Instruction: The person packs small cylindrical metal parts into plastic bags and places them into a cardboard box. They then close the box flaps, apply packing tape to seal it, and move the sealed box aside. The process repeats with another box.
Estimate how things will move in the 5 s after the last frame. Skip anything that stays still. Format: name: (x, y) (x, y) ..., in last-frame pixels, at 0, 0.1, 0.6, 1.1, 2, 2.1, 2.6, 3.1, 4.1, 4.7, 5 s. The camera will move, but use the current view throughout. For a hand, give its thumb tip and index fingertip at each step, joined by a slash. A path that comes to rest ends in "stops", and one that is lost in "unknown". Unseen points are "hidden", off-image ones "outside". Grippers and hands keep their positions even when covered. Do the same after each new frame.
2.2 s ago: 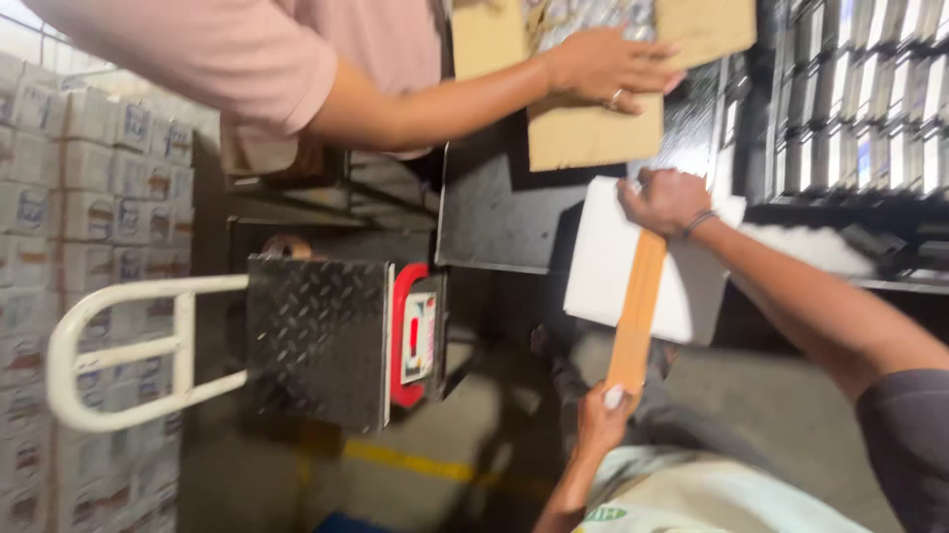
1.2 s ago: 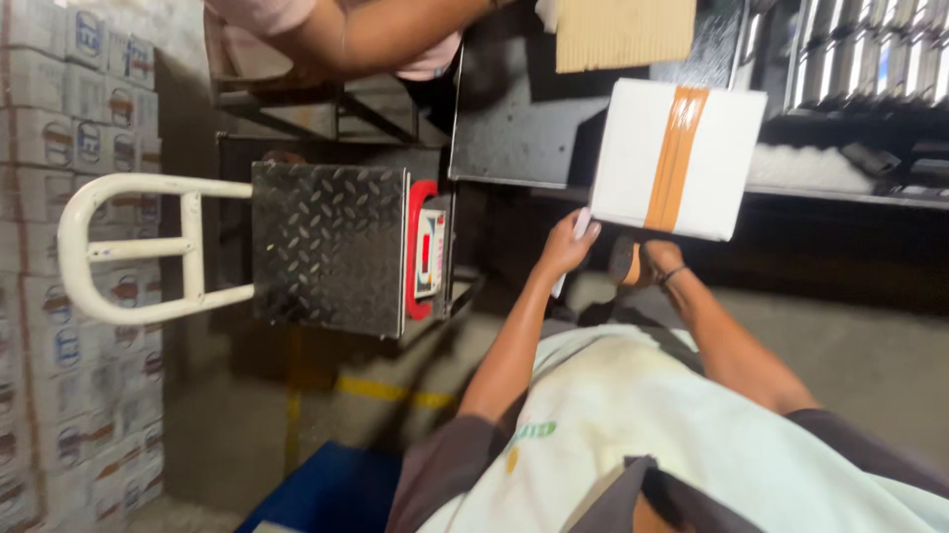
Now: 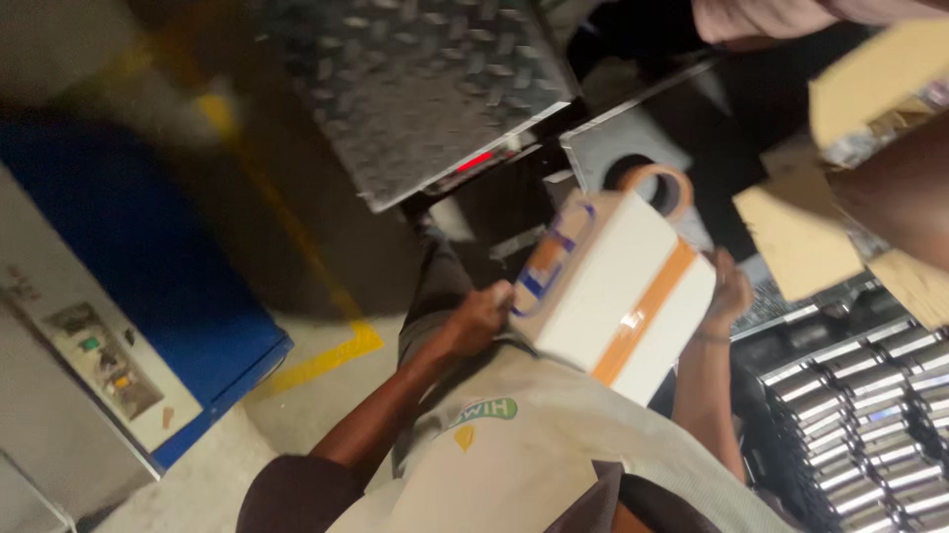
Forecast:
plain white taped box: (611, 293) (577, 261) (448, 75) (449, 46) outside outside outside outside hidden hidden hidden
bunch of small plastic bags: hidden hidden (354, 192) (420, 370) outside outside outside outside outside outside (382, 453)
left hand: (509, 294)/(509, 299) (469, 268)/(471, 268) (363, 169)/(361, 156) (304, 11)/outside outside outside outside outside outside outside/(363, 530) (399, 442)/(400, 439)
right hand: (736, 255)/(709, 247) (694, 196)/(672, 201) (559, 43)/(543, 68) outside outside outside outside outside outside (579, 520)/(581, 514) (564, 416)/(564, 407)

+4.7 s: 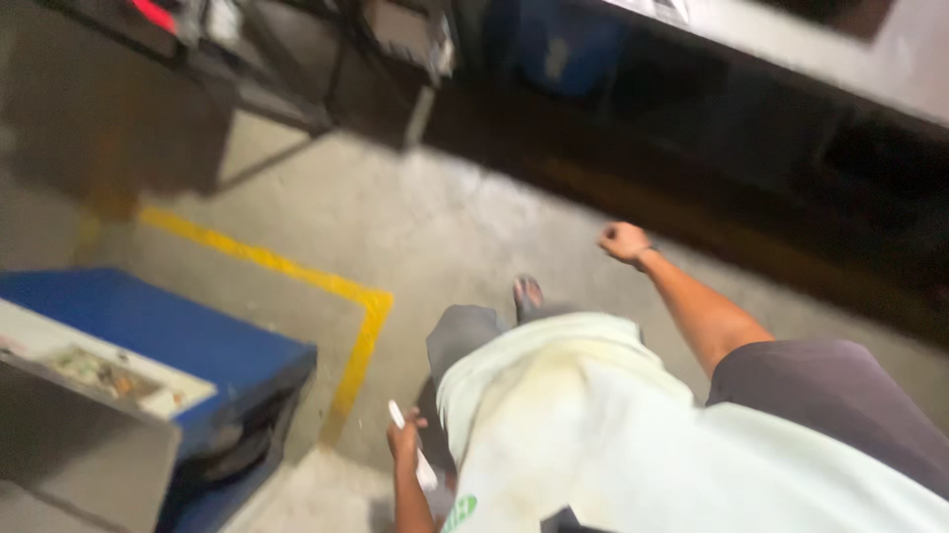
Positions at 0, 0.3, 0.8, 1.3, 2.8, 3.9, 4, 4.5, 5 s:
bunch of small plastic bags: (405, 432) (387, 319) (297, 60) outside outside outside outside outside outside
left hand: (417, 397)/(419, 402) (394, 300)/(398, 302) (310, 32)/(317, 37) outside outside outside outside outside outside
right hand: (590, 235)/(595, 236) (431, 96)/(431, 94) outside outside outside outside outside outside outside

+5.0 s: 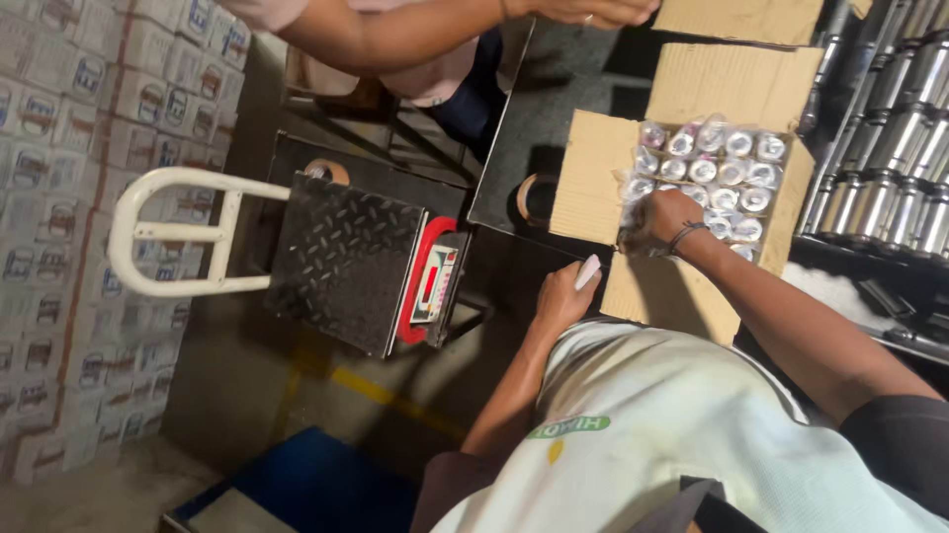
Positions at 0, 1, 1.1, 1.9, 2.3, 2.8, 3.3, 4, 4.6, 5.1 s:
Bajaj Motors printed cardboard box: (704, 190) (674, 250) (672, 250) (669, 255) (670, 251) (687, 239) (671, 245) (682, 237) (679, 251) (677, 259)
brown packing tape roll: (537, 200) (537, 200) (537, 200) (537, 200) (537, 200) (545, 217) (697, 233) (698, 227) (694, 243) (684, 229)
bunch of small plastic bags: (587, 272) (572, 226) (574, 214) (588, 264) (610, 282) (599, 281) (598, 276) (605, 268) (599, 283) (627, 282)
left hand: (596, 272)/(586, 276) (614, 262)/(574, 210) (620, 249)/(561, 189) (642, 242)/(656, 204) (664, 265)/(664, 235) (676, 265)/(679, 236) (683, 281)/(673, 258) (680, 270)/(684, 239) (679, 279)/(679, 242) (695, 275)/(652, 240)
right hand: (629, 245)/(646, 230) (720, 291)/(766, 264) (725, 229)/(802, 173) (844, 264)/(812, 258) (683, 257)/(689, 199) (562, 219)/(556, 207) (836, 254)/(805, 223) (718, 249)/(716, 246) (700, 255)/(705, 235) (679, 176)/(691, 179)

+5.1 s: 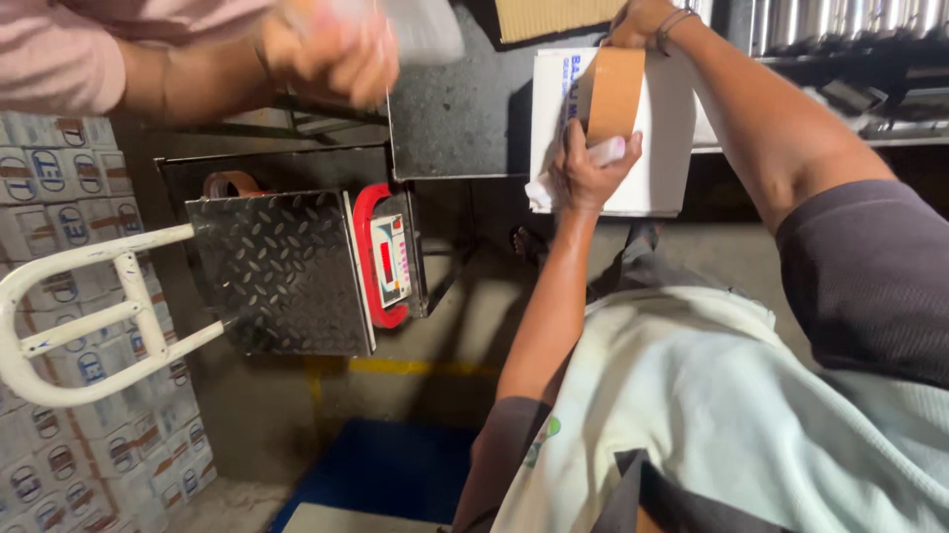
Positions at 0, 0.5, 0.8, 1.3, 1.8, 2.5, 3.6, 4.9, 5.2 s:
Bajaj Motors printed cardboard box: (612, 130) (605, 130) (598, 116) (608, 107) (612, 112) (603, 121) (604, 124) (604, 124) (621, 126)
brown packing tape roll: (611, 93) (608, 109) (564, 229) (482, 204) (434, 120) stops
bunch of small plastic bags: (571, 175) (592, 174) (551, 201) (496, 237) (453, 183) (509, 204) (488, 88) (510, 215) (540, 254)
left hand: (636, 140)/(581, 120) (642, 189)/(604, 173) (584, 197)/(570, 202) (514, 204)/(495, 205) (467, 159)/(447, 143) (516, 202)/(512, 200) (514, 67)/(522, 49) (513, 188)/(509, 188) (567, 191)/(566, 185)
right hand: (588, 35)/(602, 32) (535, 43)/(559, 37) (540, 30)/(569, 24) (564, 87)/(583, 69) (613, 94)/(614, 90) (644, 86)/(659, 15) outside (697, 51)/(709, 19) (668, 29)/(650, 30)

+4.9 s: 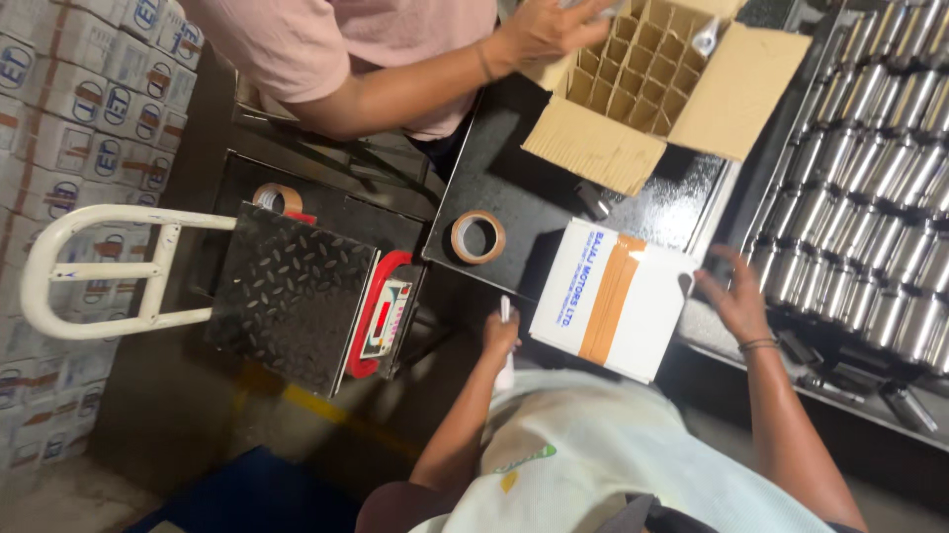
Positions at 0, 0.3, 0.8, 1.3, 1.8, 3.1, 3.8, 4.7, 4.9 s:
Bajaj Motors printed cardboard box: (612, 301) (622, 302) (369, 326) (328, 299) (328, 295) (366, 296) outside outside outside
bunch of small plastic bags: (506, 329) (518, 372) (347, 426) (314, 416) (232, 320) (280, 356) outside hidden hidden
left hand: (517, 308)/(514, 305) (560, 329)/(561, 322) (317, 362)/(342, 359) (313, 386)/(325, 382) (239, 307)/(249, 294) (311, 339)/(310, 328) outside outside outside
right hand: (696, 273)/(712, 254) (680, 246)/(667, 238) (380, 248)/(375, 258) (433, 246)/(427, 247) (307, 212)/(298, 226) (294, 251)/(292, 243) outside outside outside

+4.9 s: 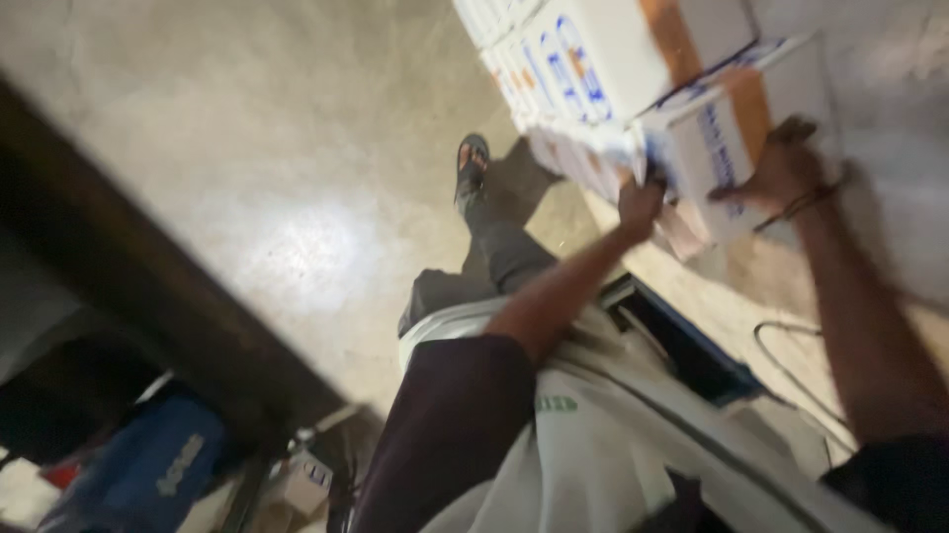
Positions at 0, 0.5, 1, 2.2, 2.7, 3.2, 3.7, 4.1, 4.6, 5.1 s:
bunch of small plastic bags: hidden (321, 449) (473, 515) outside outside outside outside outside outside outside
left hand: (673, 167)/(665, 147) (293, 431)/(298, 422) (453, 516)/(464, 511) outside outside outside outside outside outside outside
right hand: (701, 212)/(747, 132) (435, 230)/(433, 203) (266, 469)/(255, 446) outside outside outside outside outside outside outside

